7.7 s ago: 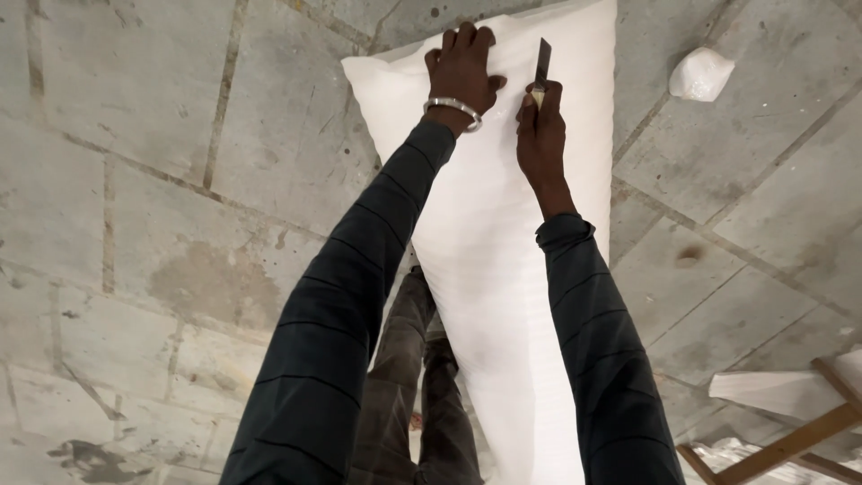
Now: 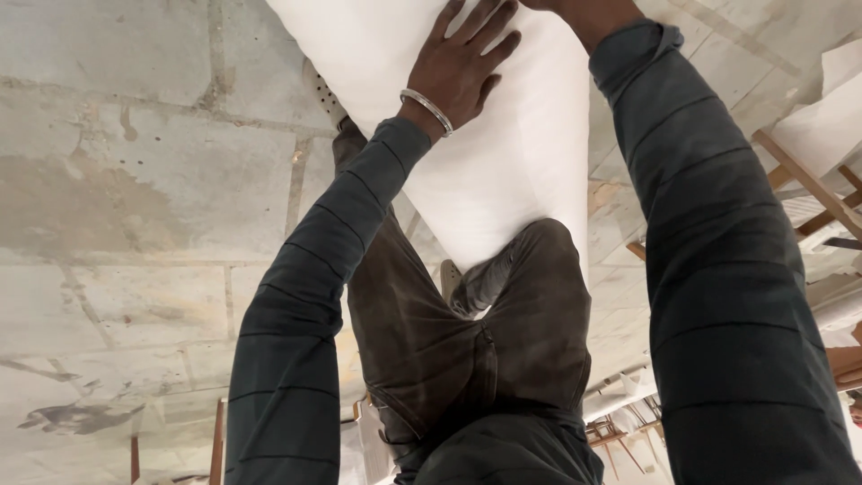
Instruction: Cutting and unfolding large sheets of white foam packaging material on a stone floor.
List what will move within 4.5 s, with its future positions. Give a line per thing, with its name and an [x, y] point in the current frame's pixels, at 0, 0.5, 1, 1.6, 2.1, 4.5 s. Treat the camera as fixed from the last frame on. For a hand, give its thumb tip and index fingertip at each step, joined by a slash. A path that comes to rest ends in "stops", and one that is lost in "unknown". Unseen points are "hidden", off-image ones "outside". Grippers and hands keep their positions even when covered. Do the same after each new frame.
large white foam sheet roll: [478, 141] [460, 114] [452, 114] [442, 125] [449, 124] hidden
left hand: [493, 72]/[513, 32] outside outside [445, 97]/outside [445, 88]/[476, 2] unknown

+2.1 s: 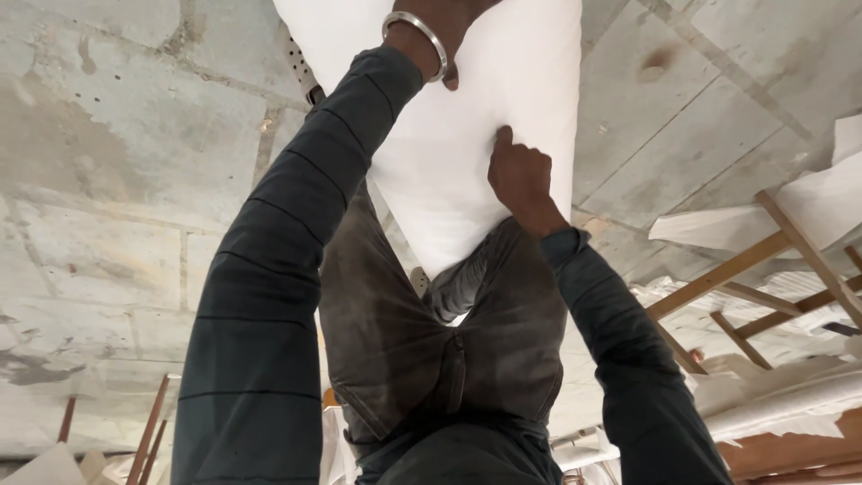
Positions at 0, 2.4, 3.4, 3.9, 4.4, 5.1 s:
large white foam sheet roll: [451, 121] hidden [456, 214] hidden hidden [444, 201]
right hand: [500, 152]/[508, 132] [501, 192]/[507, 169] [499, 153]/[505, 138] unknown

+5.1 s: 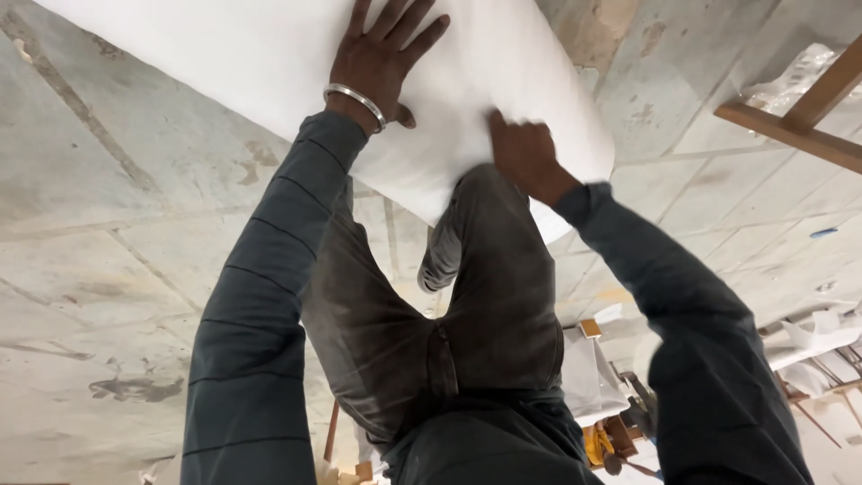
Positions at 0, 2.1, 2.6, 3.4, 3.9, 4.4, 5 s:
large white foam sheet roll: [350, 67] hidden hidden [399, 111] [420, 99] [438, 79] [468, 90]
right hand: [497, 132]/[493, 106] [484, 55]/[480, 40] [478, 48]/[475, 38] [529, 124]/[530, 95] [611, 211]/[613, 203] [617, 175]/[607, 169] [641, 113]/[613, 111]

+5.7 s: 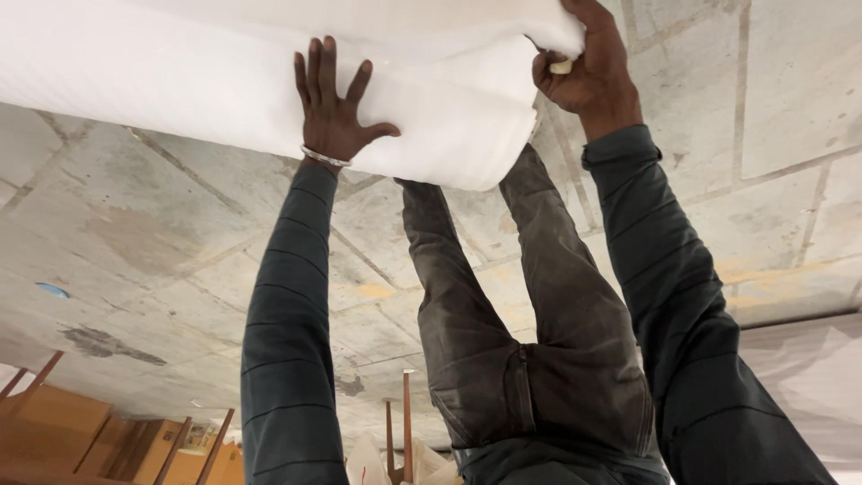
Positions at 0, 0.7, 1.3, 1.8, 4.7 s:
large white foam sheet roll: [296, 78] [268, 83] [263, 87] [259, 85] [295, 131]
knife with pale handle: [559, 66] [547, 51] [545, 62] [544, 62] [407, 57]
left hand: [398, 135]/[367, 62] [391, 144]/[357, 81] [386, 147]/[358, 67] [385, 147]/[357, 67] [378, 111]/[351, 82]
right hand: [571, 1]/[550, 6] outside outside/[530, 4] outside/[529, 12] [418, 81]/[407, 50]

